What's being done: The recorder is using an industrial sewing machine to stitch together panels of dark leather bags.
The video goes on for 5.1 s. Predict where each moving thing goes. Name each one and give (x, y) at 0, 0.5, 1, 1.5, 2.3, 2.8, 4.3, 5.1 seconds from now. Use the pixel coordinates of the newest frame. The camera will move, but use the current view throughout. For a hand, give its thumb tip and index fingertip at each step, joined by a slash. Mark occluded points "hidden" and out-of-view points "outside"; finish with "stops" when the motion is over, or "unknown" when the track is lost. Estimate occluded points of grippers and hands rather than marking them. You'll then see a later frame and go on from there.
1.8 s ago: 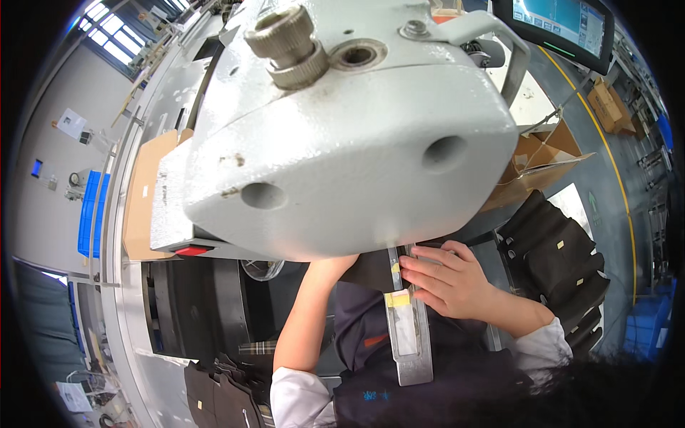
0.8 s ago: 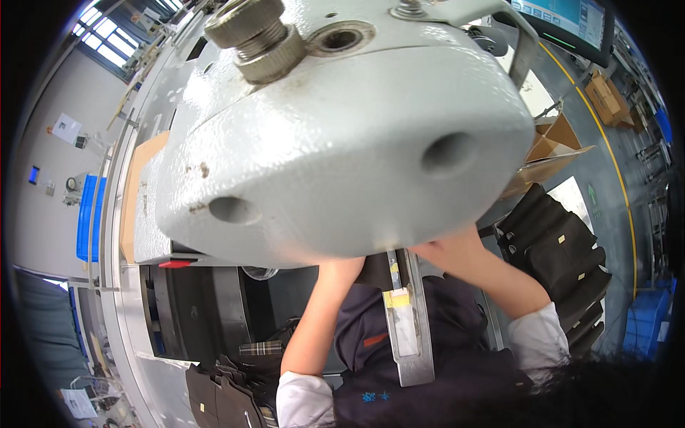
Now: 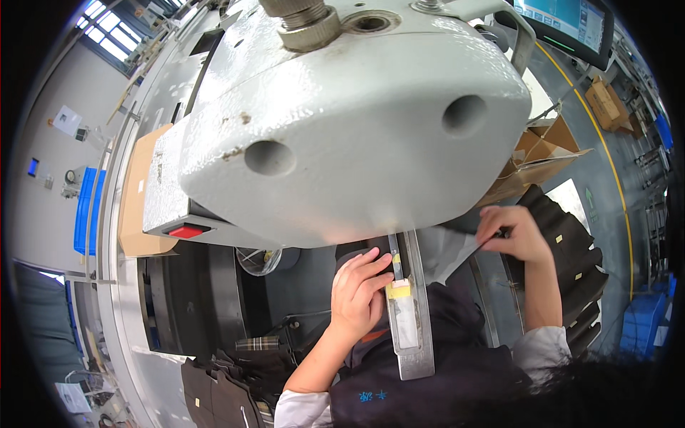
dark brown panel with zipper and white lining: (428, 255) (412, 257) (415, 258) (409, 256) (411, 257) (412, 259) (400, 249) (395, 244)
left hand: (375, 281)/(387, 274) (393, 284)/(404, 267) (386, 283)/(405, 270) (388, 279)/(402, 265) (393, 272)/(399, 257) (397, 280)/(403, 267) (391, 277)/(396, 264) (381, 238)/(381, 225)
right hand: (478, 247)/(479, 240) (408, 207)/(403, 187) (404, 205)/(403, 189) (409, 229)/(413, 220) (418, 228)/(411, 216) (416, 231)/(411, 219) (417, 275)/(411, 258) (410, 230)/(410, 216)

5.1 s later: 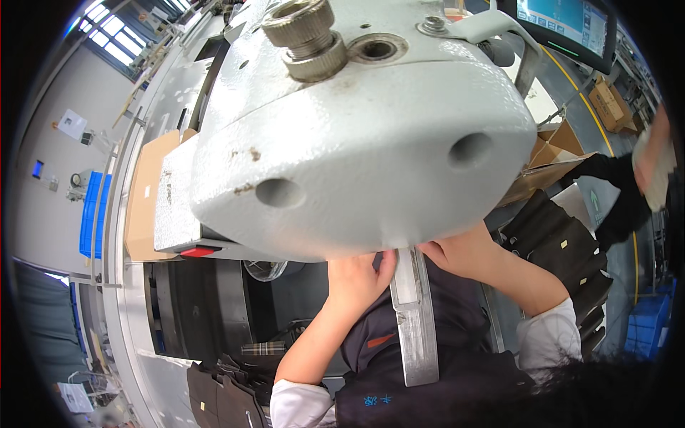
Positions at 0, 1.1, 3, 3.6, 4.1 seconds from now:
dark brown panel with zipper and white lining: (401, 253) (399, 268) (456, 304) (486, 283) (490, 299)
left hand: (387, 246)/(387, 233) (381, 305)/(378, 297) (422, 321)/(427, 316) (435, 295)/(439, 287) (446, 308)/(447, 306)
right hand: (416, 238)/(417, 224) (459, 260)/(452, 258) (503, 129)/(499, 118) (502, 276)/(498, 276) (504, 287)/(497, 285)

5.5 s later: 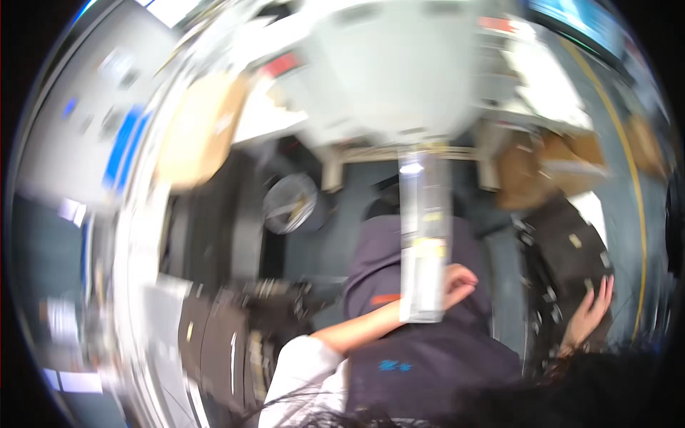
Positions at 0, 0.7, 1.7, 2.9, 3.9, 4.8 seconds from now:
dark brown panel with zipper and white lining: (576, 312) hidden (592, 329) stops
dark brown panel with zipper and white lining: (217, 348) (207, 341) (396, 248) (453, 232) (446, 217) (446, 217)
left hand: (464, 289)/(468, 281) (221, 325)/(220, 327) (397, 301)/(396, 284) (421, 232)/(414, 239) (425, 243)/(415, 244) (420, 242)/(410, 238)
right hand: (590, 289)/(601, 276) (419, 275)/(411, 268) (429, 314)/(425, 297) (438, 168)/(446, 168) (442, 162)/(450, 152) (442, 165)/(447, 159)

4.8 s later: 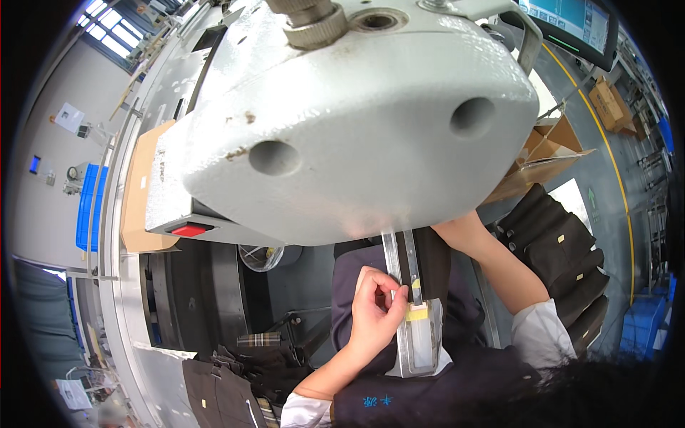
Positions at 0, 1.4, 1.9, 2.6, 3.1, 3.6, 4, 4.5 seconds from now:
dark brown panel with zipper and white lining: (430, 270) (426, 270) (427, 271) (390, 278) (401, 262) (407, 262) (402, 264) (398, 273)
left hand: (405, 289)/(394, 289) (402, 298)/(391, 286) (358, 340)/(358, 337) (370, 259)/(370, 253) (391, 214)/(385, 204) (393, 237)/(395, 228) (392, 241)/(394, 232) (385, 221)/(383, 215)
right hand: (418, 205)/(424, 197) (426, 215)/(435, 199) (423, 321)/(413, 318) (414, 325)/(395, 320) (415, 295)/(406, 281) (405, 309)/(409, 286) (401, 300)/(406, 275) (405, 275)/(407, 255)

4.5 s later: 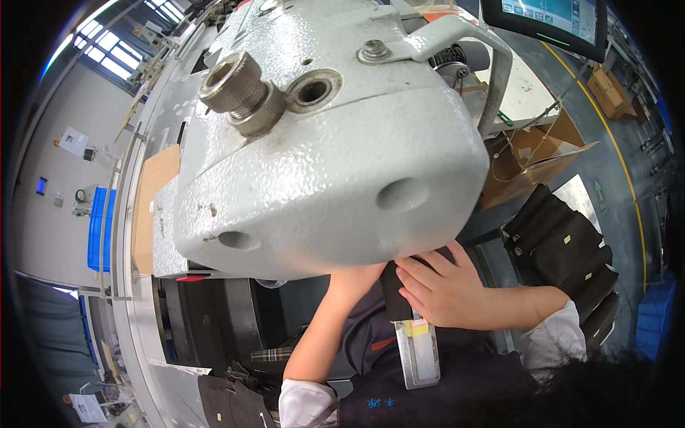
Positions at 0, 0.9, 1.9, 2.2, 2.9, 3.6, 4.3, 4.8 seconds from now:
dark brown panel with zipper and white lining: (399, 289) (398, 289) (403, 289) (409, 279) (407, 270) (403, 270) (398, 259) (387, 261)
left hand: (385, 239)/(383, 232) (378, 266)/(389, 253) (388, 269)/(397, 254) (393, 287)/(395, 272) (404, 301)/(405, 286) (400, 280)/(401, 262) (395, 258)/(390, 245) (381, 258)/(378, 247)
right hand: (407, 291)/(406, 272) (408, 292)/(405, 272) (419, 286)/(411, 268) (425, 296)/(419, 282) (424, 313)/(420, 299) (423, 288)/(417, 276) (414, 240)/(414, 228) (480, 133)/(477, 128)

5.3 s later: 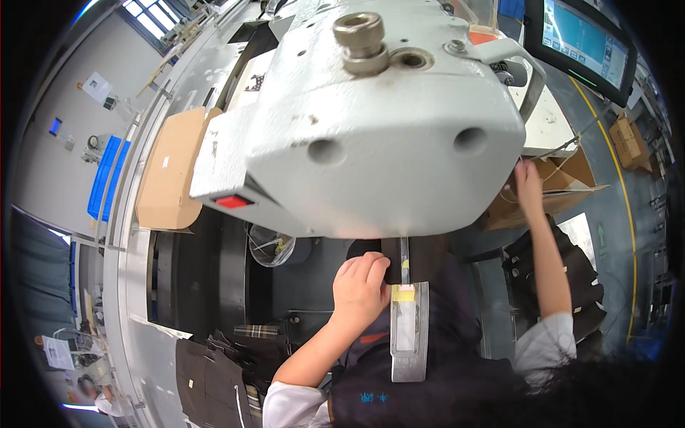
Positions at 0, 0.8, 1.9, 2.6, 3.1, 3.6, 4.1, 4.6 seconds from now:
dark brown panel with zipper and white lining: (412, 260) (378, 378) (331, 273) (370, 333) (340, 324) (381, 295) (383, 264) (382, 268)
left hand: (388, 275)/(386, 263) (337, 409)/(327, 412) (276, 310)/(275, 302) (377, 308)/(374, 294) (319, 321)/(314, 317) (386, 260)/(380, 260) (377, 215)/(377, 210) (374, 221)/(374, 217)
right hand: (520, 168)/(520, 165) (402, 301)/(411, 281) (516, 135)/(515, 127) (382, 331)/(382, 326) (387, 321)/(368, 326) (413, 335)/(404, 331) (416, 296)/(414, 280) (419, 298)/(416, 288)

